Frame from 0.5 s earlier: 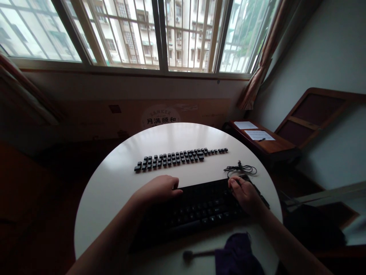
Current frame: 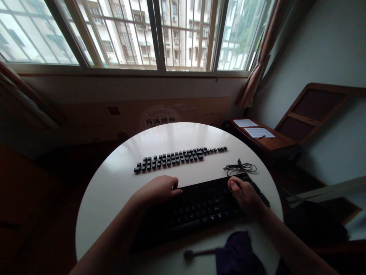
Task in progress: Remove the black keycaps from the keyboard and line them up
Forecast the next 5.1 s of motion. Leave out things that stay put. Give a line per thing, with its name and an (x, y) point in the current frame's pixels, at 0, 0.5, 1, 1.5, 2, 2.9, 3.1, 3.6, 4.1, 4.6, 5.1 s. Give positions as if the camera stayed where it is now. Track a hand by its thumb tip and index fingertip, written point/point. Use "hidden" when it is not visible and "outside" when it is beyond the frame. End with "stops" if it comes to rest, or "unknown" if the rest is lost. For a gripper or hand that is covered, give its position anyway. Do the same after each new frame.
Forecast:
wire keycap puller: (240, 181) (249, 178) (221, 205) (217, 204) (238, 206) (230, 177) (225, 169) hidden hidden hidden hidden
black keycap: hidden (237, 187) (210, 198) (205, 197) (203, 196) (209, 167) (210, 158) (205, 158) (205, 157) (205, 157) (204, 153)
left hand: (181, 193)/(175, 192) (180, 193)/(175, 192) (209, 210)/(207, 204) (207, 205)/(203, 206) (206, 205)/(201, 209) (195, 184)/(189, 196) (186, 177)/(180, 193) (184, 175)/(179, 189) (182, 179)/(178, 186) (180, 183)/(180, 190) (186, 180)/(179, 190)
right hand: (230, 183)/(230, 191) (241, 175)/(239, 183) (230, 219)/(222, 218) (224, 216)/(217, 214) (231, 202)/(220, 198) (212, 171)/(208, 167) (211, 160)/(209, 158) (207, 159)/(205, 157) (208, 159)/(206, 158) (207, 158)/(204, 158) (212, 148)/(207, 147)

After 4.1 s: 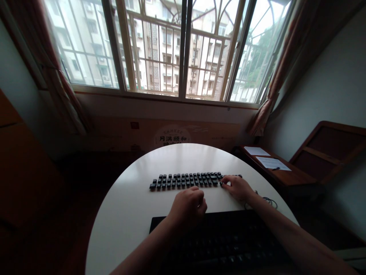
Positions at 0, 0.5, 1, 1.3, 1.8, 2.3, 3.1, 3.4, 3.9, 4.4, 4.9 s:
wire keycap puller: hidden hidden hidden (263, 198) (268, 216) (268, 213) (287, 218) (268, 224) (233, 199) (236, 198) (228, 202)
black keycap: hidden hidden hidden hidden hidden hidden (266, 223) (246, 214) (213, 199) stops
left hand: (202, 202)/(198, 209) (200, 207)/(199, 215) (206, 205)/(198, 215) (212, 225)/(201, 232) (210, 226)/(200, 231) (211, 225)/(201, 229) (211, 224)/(202, 230) (216, 226)/(207, 228) (214, 205)/(211, 207) (215, 200)/(209, 209) (213, 205)/(213, 207)
right hand: (224, 185)/(222, 184) (224, 183)/(221, 183) (232, 173)/(226, 172) (269, 185)/(252, 189) (260, 211)/(259, 218) (259, 210)/(258, 218) (275, 210)/(272, 216) (259, 220)/(252, 222) (229, 198)/(219, 204) (231, 195)/(222, 200) (215, 199)/(209, 203)

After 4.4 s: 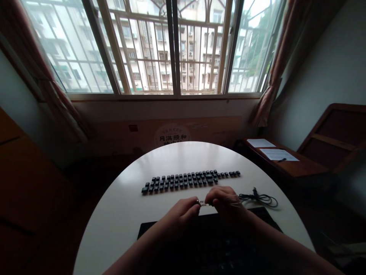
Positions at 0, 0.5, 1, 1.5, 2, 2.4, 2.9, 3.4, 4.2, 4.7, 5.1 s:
wire keycap puller: (220, 203) (214, 207) (209, 211) (220, 199) (241, 190) hidden hidden hidden hidden (245, 198) (263, 207)
black keycap: (199, 203) (199, 204) (199, 203) (203, 186) (226, 171) (225, 180) (222, 182) (220, 181) stops
left hand: (201, 205)/(197, 214) (200, 210)/(203, 211) (203, 206)/(206, 210) (198, 204)/(193, 213) (199, 215)/(194, 220) (200, 216)/(195, 220) (199, 218)/(196, 220) stops
right hand: (214, 201)/(207, 206) (203, 203)/(195, 208) (201, 209)/(193, 205) (207, 190)/(203, 187) (227, 174)/(225, 173) (227, 184)/(224, 182) (226, 185)/(222, 182) (223, 181)/(220, 180) (222, 171)/(217, 170) (249, 181)/(234, 186) (256, 203)/(255, 209)

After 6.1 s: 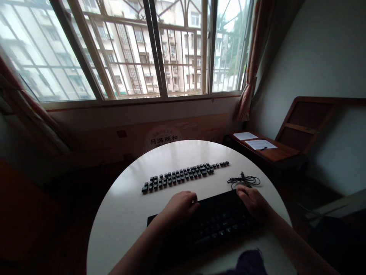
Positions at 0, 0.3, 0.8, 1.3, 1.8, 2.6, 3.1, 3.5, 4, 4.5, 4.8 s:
wire keycap puller: (244, 191) (244, 192) (257, 186) (233, 198) (211, 186) (223, 188) (209, 199) (207, 196) (224, 165) hidden hidden
black keycap: hidden hidden (245, 195) (215, 193) (195, 189) (194, 190) (196, 191) (197, 189) (218, 160) (218, 169) (217, 169)
left hand: (197, 206)/(195, 207) (197, 206)/(195, 208) (196, 206)/(195, 207) (204, 207)/(200, 207) (196, 192)/(194, 198) (195, 194)/(193, 198) (200, 193)/(199, 200) (198, 192)/(199, 199) (199, 203)/(194, 208) stops
right hand: (238, 190)/(240, 199) (238, 193)/(241, 201) (248, 184)/(251, 191) (226, 199)/(225, 204) (206, 188)/(202, 196) (213, 185)/(205, 189) (201, 195)/(194, 194) (200, 193)/(196, 192) (219, 162)/(217, 162) (220, 172)/(217, 172) (220, 171)/(218, 172)

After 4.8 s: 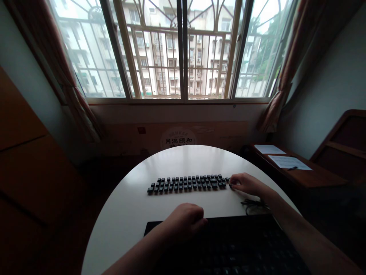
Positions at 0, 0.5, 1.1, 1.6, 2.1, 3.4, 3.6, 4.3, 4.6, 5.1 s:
wire keycap puller: hidden hidden hidden (274, 166) (279, 221) (274, 224) (276, 228) (306, 231) (293, 230) (223, 201)
black keycap: hidden hidden hidden hidden hidden hidden hidden (277, 231) (274, 232) (218, 211)
left hand: (205, 222)/(199, 226) (205, 223)/(198, 227) (205, 223)/(198, 226) (204, 224)/(197, 227) (204, 224)/(197, 227) (203, 225)/(198, 228) (203, 225)/(198, 228) (203, 225)/(198, 228) (203, 225)/(198, 228) (205, 219)/(202, 217)
right hand: (233, 186)/(232, 187) (230, 186)/(228, 185) (229, 183)/(228, 184) (276, 153)/(255, 162) (268, 214)/(262, 214) (264, 219)/(262, 227) (266, 224)/(266, 234) (290, 219)/(290, 230) (283, 222)/(281, 230) (213, 200)/(217, 213)

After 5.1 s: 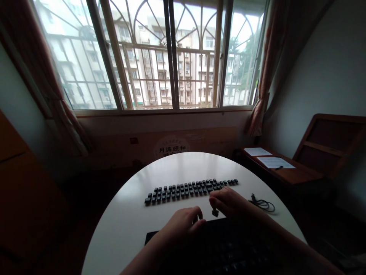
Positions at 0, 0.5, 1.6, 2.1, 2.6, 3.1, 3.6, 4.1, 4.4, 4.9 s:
wire keycap puller: (219, 202) (218, 211) (221, 217) (219, 219) (215, 225) (214, 224) hidden hidden hidden hidden
black keycap: (215, 212) (205, 215) (201, 212) (203, 212) (202, 213) (202, 213) (234, 177) (236, 191) (236, 191) (231, 188)
right hand: (210, 202)/(215, 215) (211, 206)/(210, 217) (213, 215)/(203, 208) (213, 213)/(205, 214) (206, 219)/(199, 216) (207, 219)/(201, 218) (235, 180)/(233, 176) (239, 195)/(235, 191) (239, 193)/(235, 191) (234, 191)/(230, 189)

